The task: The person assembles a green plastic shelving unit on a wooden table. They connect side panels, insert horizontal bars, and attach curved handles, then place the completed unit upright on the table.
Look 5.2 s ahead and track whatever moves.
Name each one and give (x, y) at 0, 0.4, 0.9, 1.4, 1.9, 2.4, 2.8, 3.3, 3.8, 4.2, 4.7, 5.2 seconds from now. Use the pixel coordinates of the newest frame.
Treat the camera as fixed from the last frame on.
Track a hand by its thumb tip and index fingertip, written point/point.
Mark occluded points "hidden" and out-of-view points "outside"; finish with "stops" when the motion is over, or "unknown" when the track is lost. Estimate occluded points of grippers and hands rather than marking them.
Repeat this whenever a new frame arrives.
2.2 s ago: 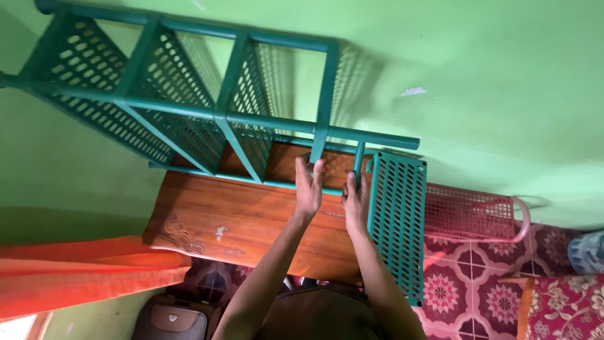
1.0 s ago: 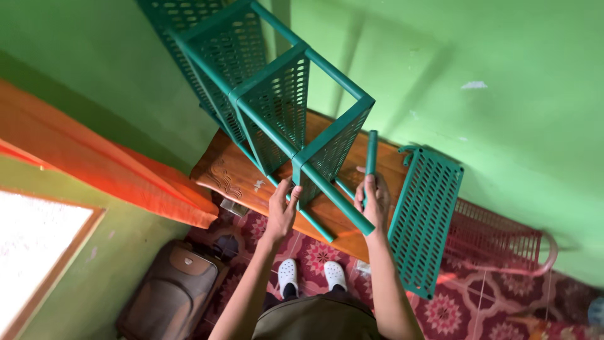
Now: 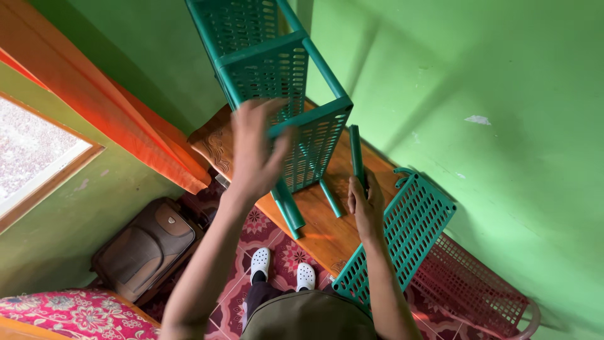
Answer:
green plastic shelving unit: (269, 85) (263, 84) (258, 69) (257, 70) (259, 72) (261, 71) (274, 72) (251, 70) (251, 61) (254, 75) stops
green plastic tube: (357, 161) (357, 147) (361, 136) (367, 133) (364, 134) (377, 137) (390, 112) stops
green perforated shelf panel: (401, 236) (401, 236) (401, 236) (401, 236) (401, 236) (401, 236) (401, 236) (401, 236) (401, 236) (401, 236) (396, 255) (401, 257)
left hand: (286, 136)/(277, 107) (339, 120)/(349, 89) (339, 116)/(351, 87) (327, 123)/(350, 91) (329, 124)/(350, 92) (320, 133)/(322, 93) (275, 156)/(269, 112) (280, 153)/(263, 116) (276, 157)/(248, 131) (342, 231)/(337, 228) (365, 267)/(346, 241) (369, 259)/(367, 255)
right hand: (353, 178)/(350, 169) (352, 163)/(357, 149) (359, 149)/(366, 125) (367, 141)/(363, 135) (365, 135)/(366, 136) (419, 154)/(411, 139) (301, 208)/(329, 185) (316, 193)/(304, 185) (316, 200)/(312, 198) (364, 250)/(362, 259) (377, 290)/(404, 289) (375, 307)/(391, 296)

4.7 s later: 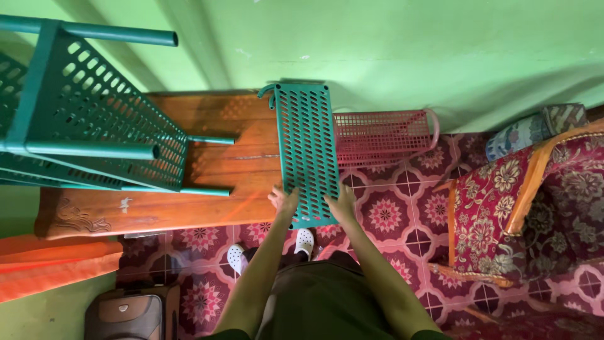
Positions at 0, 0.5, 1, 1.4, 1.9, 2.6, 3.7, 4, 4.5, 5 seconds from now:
green plastic shelving unit: (66, 118) (66, 118) (66, 118) (66, 118) (66, 118) (66, 118) (32, 131) (32, 128) (45, 127) (48, 127)
green perforated shelf panel: (308, 153) (313, 152) (317, 137) (322, 145) (280, 142) (233, 130) (173, 94) (174, 89) (166, 84) (166, 80)
left hand: (299, 184)/(270, 180) (296, 176)/(294, 174) (294, 182)/(296, 182) (282, 211)/(282, 206) (242, 205)/(231, 206) (237, 183)/(229, 179) (181, 163)/(127, 129) (181, 158)/(128, 123) (183, 155)/(133, 133) (181, 154)/(136, 137)
right hand: (319, 191)/(335, 171) (330, 203)/(334, 185) (333, 202)/(342, 180) (346, 146)/(341, 138) (309, 124)/(307, 110) (219, 138)/(214, 111) (156, 106)/(165, 113) (159, 104)/(168, 111) (159, 99)/(162, 107) (157, 111)/(175, 115)

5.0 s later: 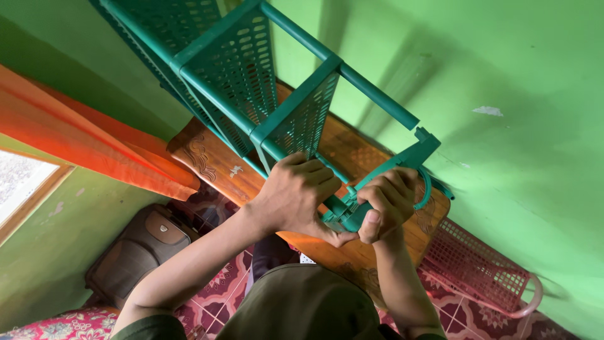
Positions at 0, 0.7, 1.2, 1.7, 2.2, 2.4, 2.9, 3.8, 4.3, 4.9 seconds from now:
green plastic shelving unit: (226, 90) (227, 91) (225, 89) (227, 88) (231, 85) (231, 88) (229, 87) (217, 85) (211, 92) (220, 93)
green plastic tube: (378, 96) (378, 96) (378, 96) (378, 96) (378, 96) (378, 96) (378, 96) (372, 103) (375, 112) (379, 109)
green perforated shelf panel: (385, 178) (389, 186) (387, 189) (384, 196) (384, 196) (383, 197) (387, 201) (379, 192) (392, 191) (391, 186)
left hand: (350, 238)/(323, 194) (354, 239)/(325, 194) (356, 241)/(325, 195) (351, 243)/(327, 193) (353, 245)/(331, 195) (345, 250)/(331, 194) (354, 237)/(332, 206) (409, 151)/(419, 108) (410, 144)/(396, 125) (414, 173)/(383, 137)
right hand: (371, 208)/(364, 200) (365, 215)/(377, 194) (371, 214)/(374, 197) (365, 212)/(369, 207) (364, 218)/(362, 206) (380, 222)/(360, 211) (383, 221)/(365, 213) (464, 132)/(436, 131) (452, 128)/(421, 137) (457, 109)/(418, 119)

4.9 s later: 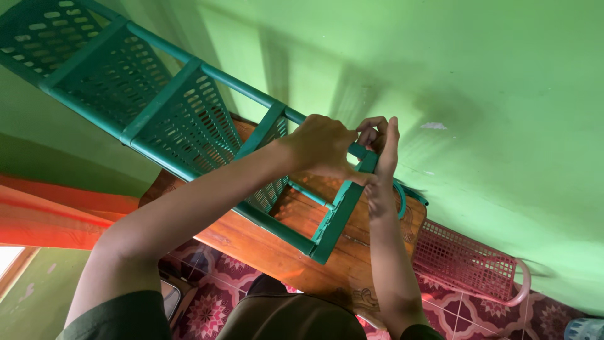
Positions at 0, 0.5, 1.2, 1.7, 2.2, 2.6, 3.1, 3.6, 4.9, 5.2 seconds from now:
green plastic shelving unit: (179, 132) (183, 134) (167, 135) (155, 134) (154, 140) (164, 149) (195, 143) (219, 144) (247, 168) (251, 172)
green plastic tube: (324, 131) (323, 136) (308, 128) stops
green perforated shelf panel: (342, 208) (341, 213) (318, 210) (300, 214) (308, 217) (306, 231) (310, 257) (310, 257) (292, 292) (298, 276)
left hand: (366, 189)/(333, 157) (368, 192)/(339, 160) (306, 270)/(290, 209) (304, 265)/(273, 218) (307, 261)/(270, 224) (310, 253)/(270, 204) (247, 207)/(239, 204) (277, 224)/(267, 220) (232, 200)/(224, 200) (242, 197)/(232, 200)
right hand: (394, 121)/(362, 134) (391, 121)/(356, 134) (342, 198)/(335, 177) (334, 205)/(304, 214) (333, 206)/(313, 222) (295, 252)/(324, 213) (312, 261)/(333, 238) (267, 233)/(295, 209) (285, 236)/(288, 237) (296, 225)/(301, 226)

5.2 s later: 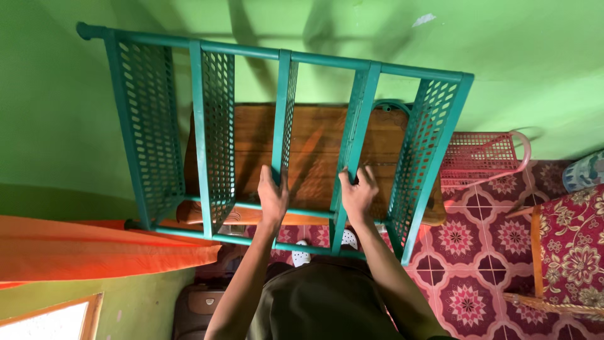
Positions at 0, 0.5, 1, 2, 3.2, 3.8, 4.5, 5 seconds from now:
green plastic shelving unit: (283, 142) (287, 157) (285, 163) (285, 164) (271, 185) (271, 173) (257, 117) (251, 94)
green perforated shelf panel: (427, 161) (415, 165) (400, 175) (415, 199) (459, 291) (521, 299) (524, 187) (540, 132)
left hand: (283, 168)/(276, 176) (286, 172)/(278, 178) (288, 165)/(277, 162) (297, 246)/(293, 241) (316, 257)/(311, 247) (321, 239)/(318, 229) (303, 171)/(303, 160) (308, 144)/(297, 129)
right hand: (346, 169)/(350, 168) (343, 170)/(348, 171) (340, 165)/(345, 167) (329, 219)/(339, 199) (338, 215)/(347, 199) (386, 240)/(406, 223) (374, 177)/(388, 164) (474, 167)/(478, 150)

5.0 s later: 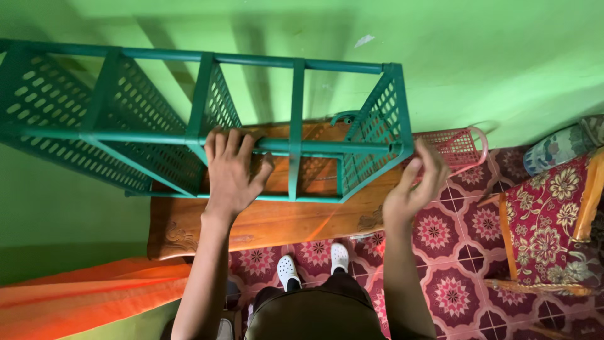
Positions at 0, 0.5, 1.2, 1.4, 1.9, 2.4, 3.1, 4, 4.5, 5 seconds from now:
green plastic shelving unit: (208, 118) (231, 110) (242, 111) (244, 109) (246, 103) (240, 109) (223, 106) (229, 106) (226, 112) (226, 105)
green perforated shelf panel: (376, 132) (380, 118) (384, 108) (385, 106) (383, 105) (395, 95) (384, 91) (379, 126) (380, 123) (375, 120)
left hand: (267, 156)/(254, 144) (378, 158)/(366, 134) (379, 145)/(371, 129) (378, 145)/(371, 127) (380, 145)/(372, 128) (379, 151)/(345, 140) (385, 161)/(340, 145) (376, 92)/(382, 53) (371, 87)/(357, 78) (390, 95)/(359, 74)
right hand: (411, 158)/(412, 143) (411, 118)/(396, 119) (392, 110)/(390, 122) (395, 113)/(391, 125) (395, 113)/(391, 126) (413, 109)/(381, 122) (403, 115)/(374, 130) (396, 81)/(392, 69) (389, 76)/(387, 69) (389, 23)/(341, 49)

